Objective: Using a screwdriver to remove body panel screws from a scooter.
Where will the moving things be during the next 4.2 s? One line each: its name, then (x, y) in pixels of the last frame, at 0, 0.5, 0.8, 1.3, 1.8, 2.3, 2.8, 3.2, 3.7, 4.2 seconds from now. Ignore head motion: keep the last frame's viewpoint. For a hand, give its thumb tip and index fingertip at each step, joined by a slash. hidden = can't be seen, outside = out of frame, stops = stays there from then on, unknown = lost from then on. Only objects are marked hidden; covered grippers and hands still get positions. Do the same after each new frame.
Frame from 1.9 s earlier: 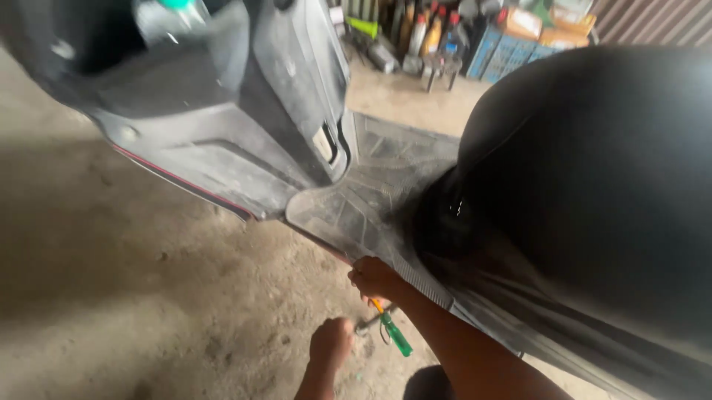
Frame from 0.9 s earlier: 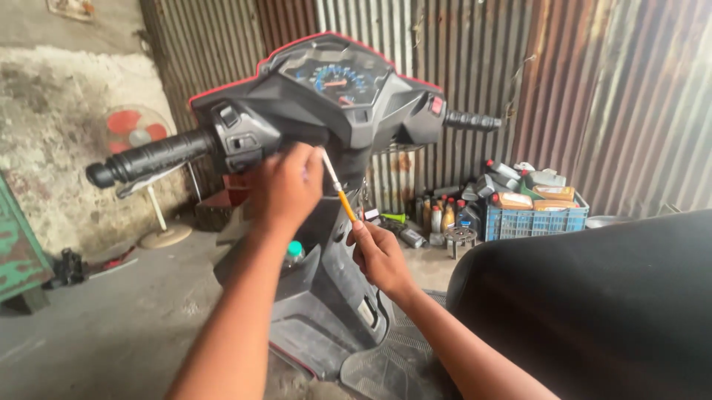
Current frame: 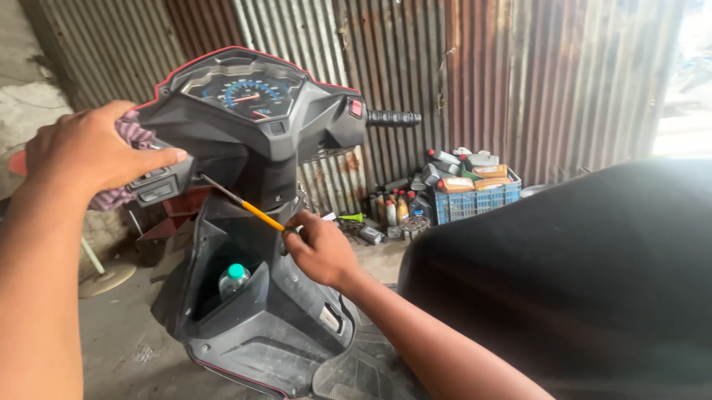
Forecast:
green-handled screwdriver with yellow shaft: (271, 221) (263, 213) (252, 210) (248, 195) (247, 194) (242, 192) (246, 191) (239, 199) (235, 204) (234, 203)
purple checked rag: (126, 150) (135, 149) (140, 151) (137, 149) (219, 216) (191, 198) (223, 227) stops
left hand: (178, 164)/(126, 108) (184, 163)/(126, 131) (186, 163)/(127, 128) (182, 159)/(128, 136) (215, 205)/(209, 194) (204, 184)/(192, 203) (209, 185)/(200, 204) (210, 188)/(193, 185) stops
right hand: (289, 236)/(292, 230) (275, 224)/(282, 218) (265, 217)/(278, 224) (256, 199)/(262, 208) (265, 197)/(262, 197) (268, 202)/(262, 185) (266, 186)/(262, 182) (256, 198)/(260, 208) (253, 206)/(253, 211) (254, 215)/(248, 214)

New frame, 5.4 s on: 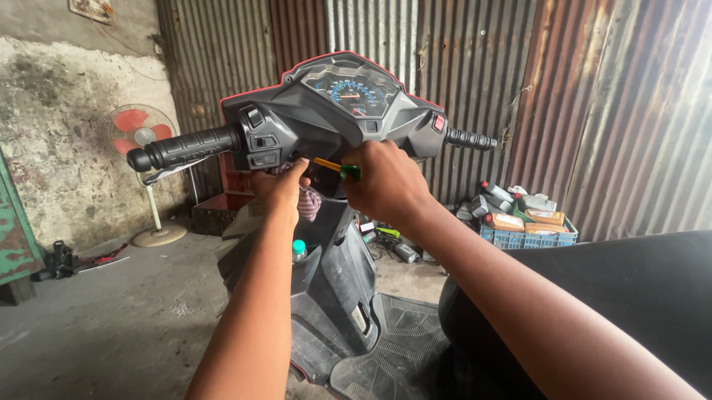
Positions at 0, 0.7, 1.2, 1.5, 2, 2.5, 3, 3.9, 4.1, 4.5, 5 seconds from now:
green-handled screwdriver with yellow shaft: (336, 168) (335, 171) (339, 164) (339, 162) (337, 170) (338, 165) (334, 172) (331, 169) (332, 171) (319, 164) (313, 156)
right hand: (354, 182)/(343, 172) (353, 186)/(343, 169) (355, 173)/(358, 161) (357, 170)/(361, 164) (350, 176)/(348, 187) (353, 174)/(358, 168) (347, 184)/(357, 180) (343, 178)/(357, 181) (343, 183)/(356, 182) (346, 185)/(349, 185) (340, 174)/(347, 177)

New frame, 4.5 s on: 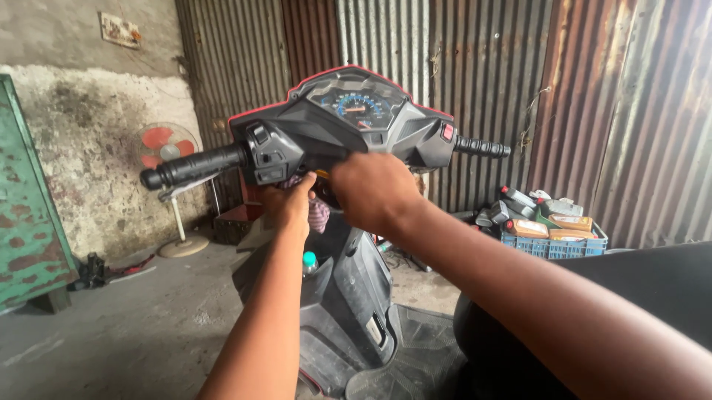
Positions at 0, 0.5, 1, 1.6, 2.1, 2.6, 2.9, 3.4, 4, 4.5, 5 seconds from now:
right hand: (351, 193)/(354, 193) (345, 182)/(352, 185) (336, 174)/(345, 158) (342, 188)/(344, 172) (341, 191)/(340, 171) (346, 183)/(345, 162) (337, 185)/(339, 165) (335, 188)/(335, 167) (339, 182)/(347, 165) (333, 187)/(339, 169) (329, 187)/(327, 169)

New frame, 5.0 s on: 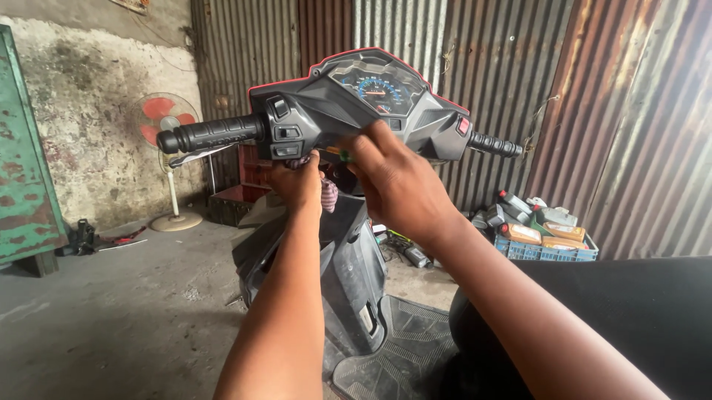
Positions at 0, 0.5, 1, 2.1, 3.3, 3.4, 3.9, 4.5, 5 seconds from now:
green-handled screwdriver with yellow shaft: (339, 152) (338, 147) (335, 148) (357, 162) (307, 181) (307, 181) (317, 182) (300, 186) (279, 180)
purple checked rag: (328, 191) (327, 191) (328, 189) (329, 191) (337, 209) (339, 209) (342, 209) (268, 254) (255, 246)
left hand: (315, 150)/(306, 150) (316, 148)/(307, 150) (316, 150)/(306, 151) (320, 153)/(309, 150) (330, 180)/(329, 178) (330, 183)/(329, 177) (331, 186)/(330, 179) (242, 212)/(239, 195) (230, 173)/(246, 169)
right hand: (348, 167)/(349, 148) (352, 160)/(349, 141) (344, 167)/(345, 144) (372, 178)/(374, 162) (243, 217)/(234, 195) (245, 215)/(237, 194) (265, 206)/(249, 189) (236, 219)/(224, 194) (253, 222)/(258, 209)

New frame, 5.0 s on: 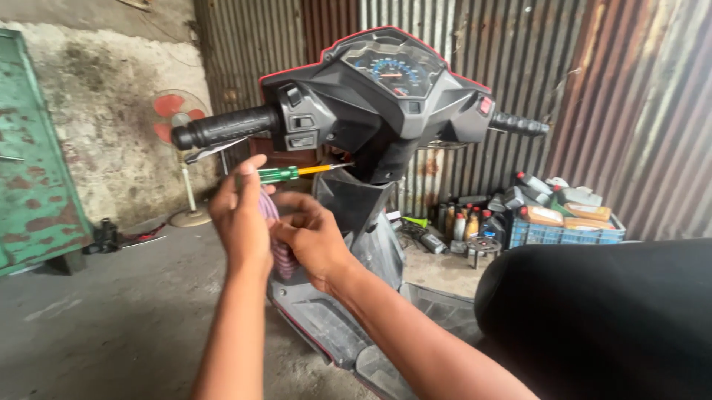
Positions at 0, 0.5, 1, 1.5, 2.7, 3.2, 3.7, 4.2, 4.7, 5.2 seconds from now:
green-handled screwdriver with yellow shaft: (297, 172) (281, 178) (283, 180) (281, 169) (278, 162) (281, 166) (278, 169) (288, 177) (284, 182) (284, 174)
purple checked rag: (279, 239) (419, 366) (398, 345) stops
left hand: (249, 167)/(264, 162) (218, 173)/(244, 175) (233, 171)/(248, 178) (256, 157)/(255, 159) (261, 159)/(256, 151) (264, 164)/(264, 158) (255, 164)/(253, 168) (286, 189)/(275, 170) (273, 185)/(266, 184) (261, 166)/(253, 169)
right hand: (274, 215)/(278, 202) (376, 348)/(395, 356) (390, 79)/(401, 64) (339, 79)/(366, 36) stops

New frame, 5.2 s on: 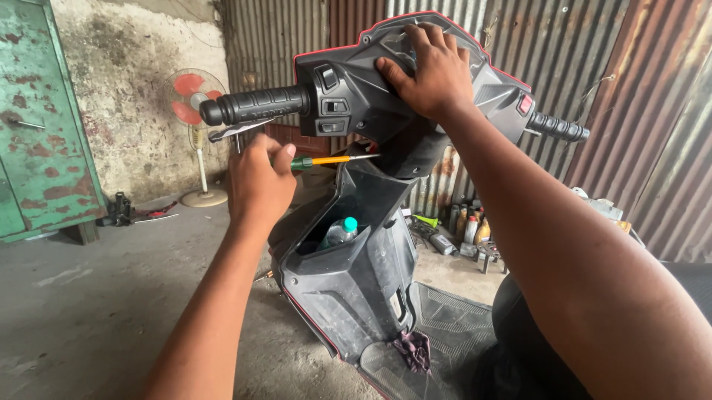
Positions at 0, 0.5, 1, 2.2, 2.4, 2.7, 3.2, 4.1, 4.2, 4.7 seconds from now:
left hand: (290, 150)/(281, 153) (281, 156)/(279, 155) (287, 151)/(286, 144) (293, 161)/(287, 156) (290, 159)/(287, 156) (292, 158)/(286, 148) (284, 164)/(282, 151) (290, 154)/(279, 145) (293, 160)/(280, 138) (292, 164)/(275, 139)

